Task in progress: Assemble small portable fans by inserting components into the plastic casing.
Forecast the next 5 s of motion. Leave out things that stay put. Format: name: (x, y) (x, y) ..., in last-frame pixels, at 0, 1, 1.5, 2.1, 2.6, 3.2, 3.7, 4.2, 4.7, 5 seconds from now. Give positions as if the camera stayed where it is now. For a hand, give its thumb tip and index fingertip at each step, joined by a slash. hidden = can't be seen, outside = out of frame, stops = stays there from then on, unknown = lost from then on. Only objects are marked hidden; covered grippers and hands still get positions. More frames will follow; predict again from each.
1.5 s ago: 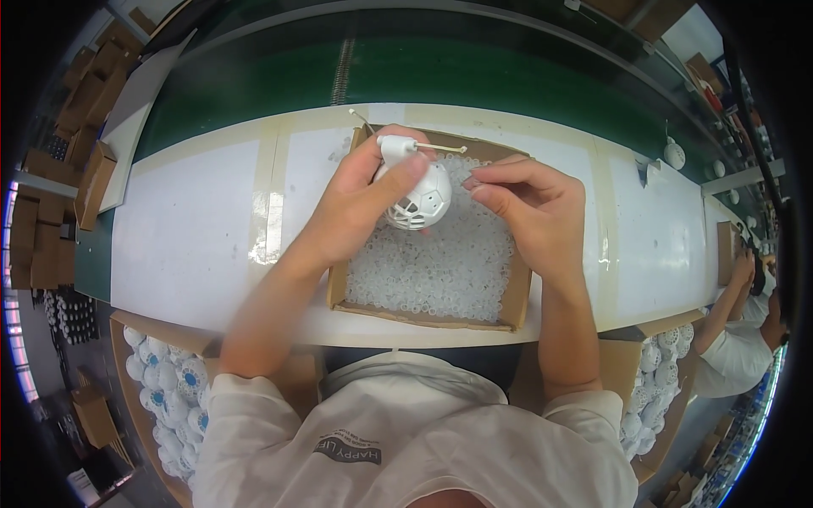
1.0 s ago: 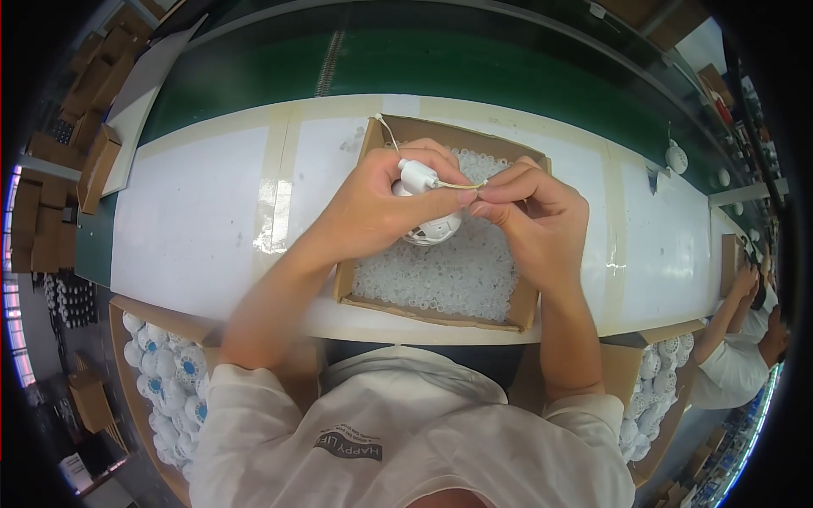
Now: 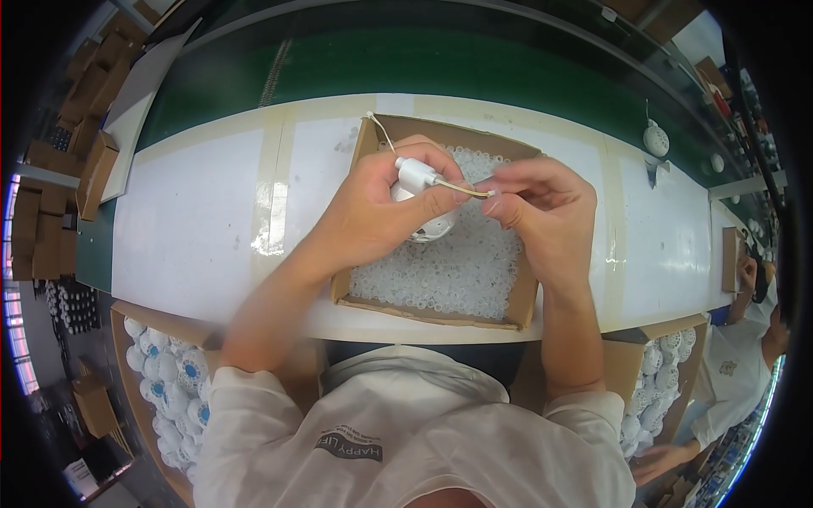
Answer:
white round mini fan head: (424, 207) (445, 213) (448, 227) (459, 253) (441, 305) (445, 276) (436, 269) (122, 360) hidden hidden
small translucent plastic ring: (490, 193) (474, 195) (480, 209) (477, 230) (474, 248) hidden hidden hidden hidden hidden
left hand: (462, 195)/(455, 186) (478, 237)/(486, 160) (483, 248)/(497, 159) (500, 277)/(471, 240) (501, 300)/(466, 306) (452, 282)/(445, 142) (457, 281)/(422, 134) (134, 354)/(109, 346) (119, 335)/(113, 324) (315, 113)/(330, 85)
right hand: (482, 202)/(493, 181) (476, 207)/(476, 191) (478, 214)/(481, 197) (496, 230)/(502, 219) (486, 259)/(490, 245) (449, 284)/(445, 239) (449, 270)/(436, 239) (496, 199)/(490, 185) (482, 202)/(485, 192) (469, 200)/(473, 189)

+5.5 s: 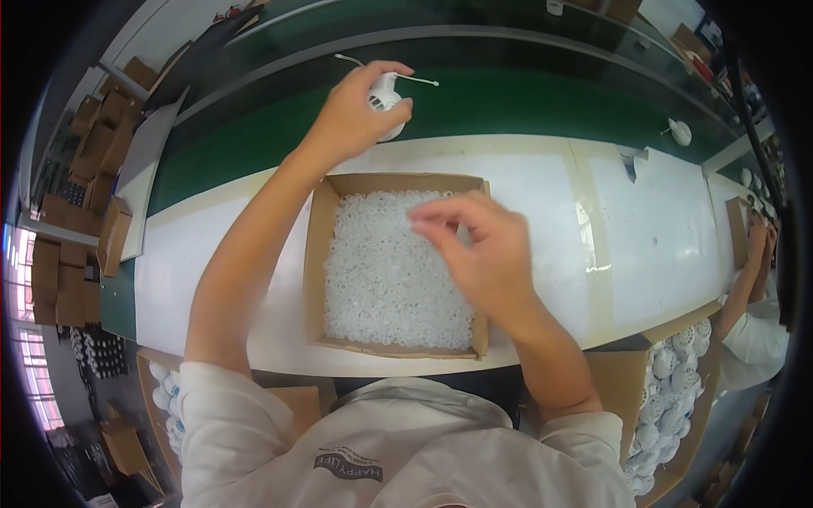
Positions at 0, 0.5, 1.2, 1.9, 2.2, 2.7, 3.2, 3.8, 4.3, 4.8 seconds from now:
white round mini fan head: (385, 112) (375, 217) (404, 254) (424, 280) (395, 254) (359, 234) (338, 236) (344, 234) (346, 248) (345, 263)
small translucent plastic ring: (412, 218) (429, 208) (420, 220) (430, 239) hidden hidden hidden hidden hidden hidden
small translucent plastic ring: hidden hidden hidden hidden hidden hidden hidden hidden (411, 241) (433, 207)
left hand: (404, 109)/(404, 74) (395, 219)/(399, 168) (416, 257)/(410, 160) (437, 295)/(430, 185) (425, 272)/(395, 159) (365, 215)/(373, 160) (312, 179)/(365, 163) (327, 176)/(371, 170) (329, 192)/(377, 187) (328, 213)/(388, 211)
right hand: (427, 228)/(427, 217) (437, 218)/(434, 197) (428, 226)/(425, 209) (447, 239)/(436, 228) (436, 233)/(439, 219) (439, 234)/(435, 232) (432, 236)/(426, 227) (426, 261)/(426, 255) (427, 250)/(422, 241) (430, 225)/(428, 194)

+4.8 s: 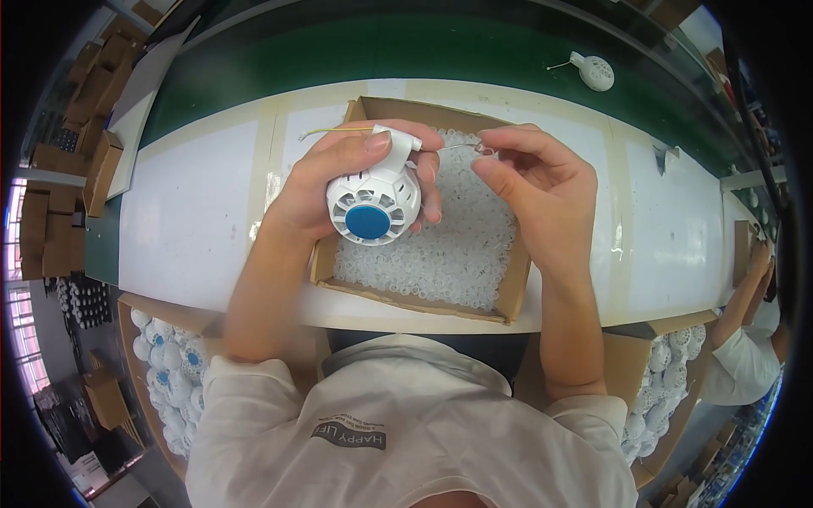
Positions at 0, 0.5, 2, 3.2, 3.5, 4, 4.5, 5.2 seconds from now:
white round mini fan head: (373, 199) (387, 205) (415, 251) hidden hidden hidden hidden hidden
white round mini fan head: (596, 74) (596, 74) (596, 74) (596, 74) (422, 37) (438, 145) (424, 189) (430, 191)
small translucent plastic ring: hidden hidden hidden hidden hidden (502, 153) (494, 173) (488, 192)
left hand: (369, 134)/(437, 144) (407, 151)/(451, 154) (468, 182)/(481, 136) (280, 93)/(298, 71) (429, 43)/(407, 19) (463, 180)/(451, 76) (464, 219)/(461, 127) (460, 202)/(481, 113)
right hand: (478, 169)/(480, 135) (484, 163)/(487, 116) (471, 202)/(472, 139) (476, 202)/(467, 190) (466, 206)/(459, 196) (504, 160)/(506, 143) (492, 181)/(490, 164) (472, 211)/(486, 186)

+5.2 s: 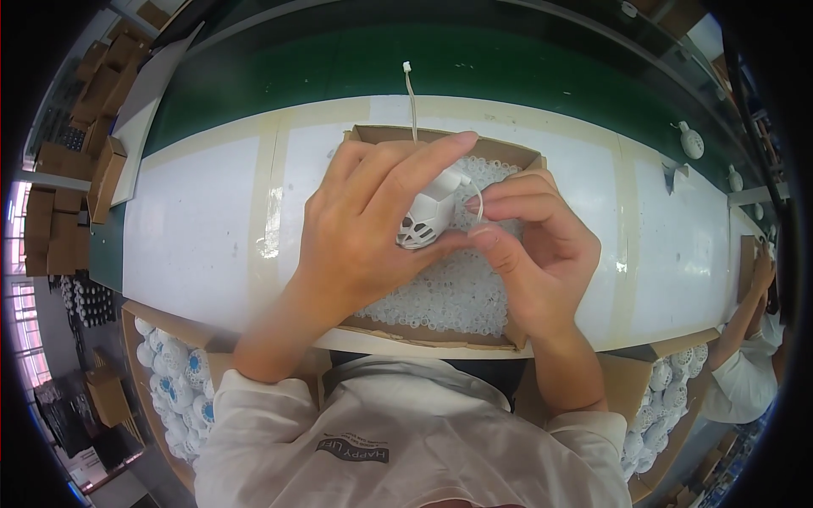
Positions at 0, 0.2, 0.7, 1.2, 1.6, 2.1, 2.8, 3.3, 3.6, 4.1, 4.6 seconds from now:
white round mini fan head: (423, 213) (405, 208) (435, 243) (445, 250) (339, 169) (368, 223) (408, 255) (430, 248) (429, 260) (437, 305) (383, 261)
small translucent plastic ring: (479, 221) (492, 202) (484, 220) hidden hidden hidden hidden hidden hidden hidden hidden
small translucent plastic ring: hidden hidden hidden hidden hidden (475, 193) (469, 212) (474, 227) (475, 238) hidden hidden
left hand: (453, 226)/(472, 138) (432, 206)/(466, 144) (457, 248)/(489, 159) (431, 254)/(474, 159) (326, 115)/(346, 67) (355, 155)/(424, 122) (443, 256)/(473, 188) (458, 276)/(454, 207) (445, 279)/(429, 228) (459, 236)/(452, 248) (412, 262)/(398, 215)
right hand: (463, 239)/(477, 215) (476, 222)/(487, 199) (474, 233)/(485, 217) (481, 222)/(490, 208) (467, 233)/(470, 226) (489, 203)/(483, 191) (473, 219)/(468, 205) (472, 234)/(469, 218) (468, 248)/(466, 224) (477, 258)/(479, 246) (459, 247)/(452, 216)

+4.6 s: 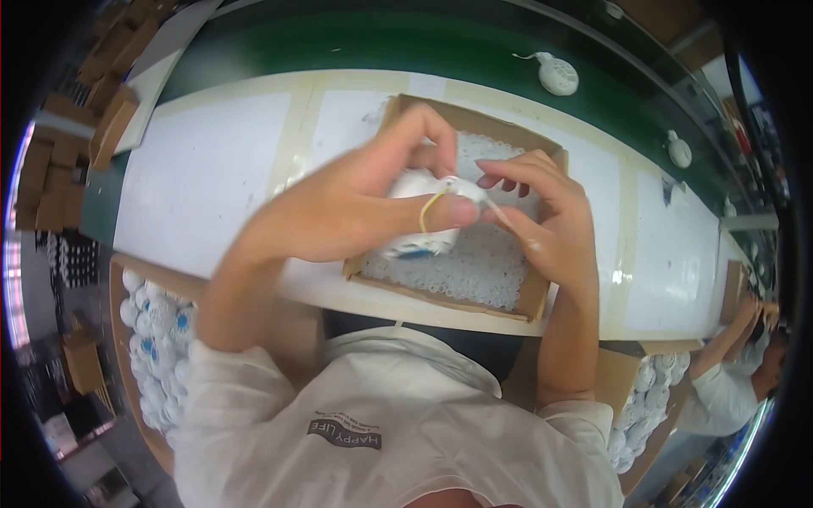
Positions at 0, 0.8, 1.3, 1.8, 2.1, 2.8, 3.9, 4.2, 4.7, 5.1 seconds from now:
white round mini fan head: (558, 76) (558, 76) (558, 76) (540, 44) (555, 122) (495, 169) (495, 228) (479, 247) (500, 220) (495, 205)
small translucent plastic ring: hidden hidden hidden hidden (539, 174) (524, 174) (525, 199) (532, 215) (539, 194) (536, 194)
left hand: (461, 214)/(447, 170) (148, 285)/(137, 255) (488, 53)/(473, 10) (484, 44)/(471, 12) (499, 118)/(504, 94) (496, 201)/(540, 134) (524, 282)/(503, 177) (512, 279)/(521, 199) (514, 258)/(534, 131) (485, 224)/(543, 133)
right hand: (488, 217)/(486, 186) (501, 210)/(480, 194) (507, 206)/(485, 189) (493, 210)/(482, 191) (535, 184)/(564, 146) (530, 191)/(566, 143) (532, 204)/(540, 162) (535, 222)/(555, 156) (532, 193)/(553, 155) (530, 198)/(542, 185)

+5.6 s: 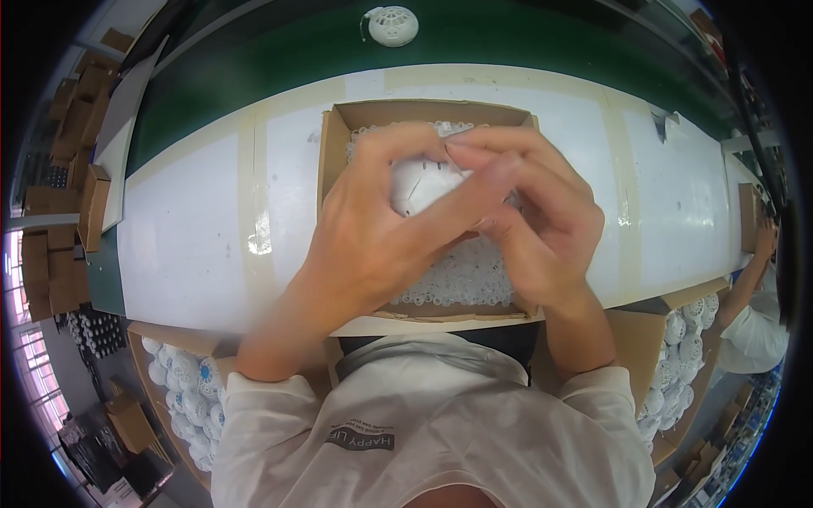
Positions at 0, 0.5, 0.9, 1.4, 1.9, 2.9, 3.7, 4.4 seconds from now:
white round mini fan head: (427, 188) (422, 226) (432, 241) (382, 151) (367, 151) (426, 199) (435, 275) hidden
small translucent plastic ring: hidden hidden hidden hidden (459, 174) (463, 175) (482, 203) hidden
left hand: (449, 209)/(509, 144) (477, 268)/(497, 167) (485, 269)/(506, 173) (437, 169)/(396, 84) (425, 153)/(370, 100) (475, 237)/(443, 144) (501, 289)/(484, 181) (180, 321)/(144, 277)
right hand: (462, 205)/(457, 167) (453, 231)/(450, 200) (466, 236)/(458, 208) (460, 198)/(465, 179) (470, 191)/(473, 184) (467, 189)/(463, 171) (476, 206)/(486, 194) (459, 221)/(458, 206)

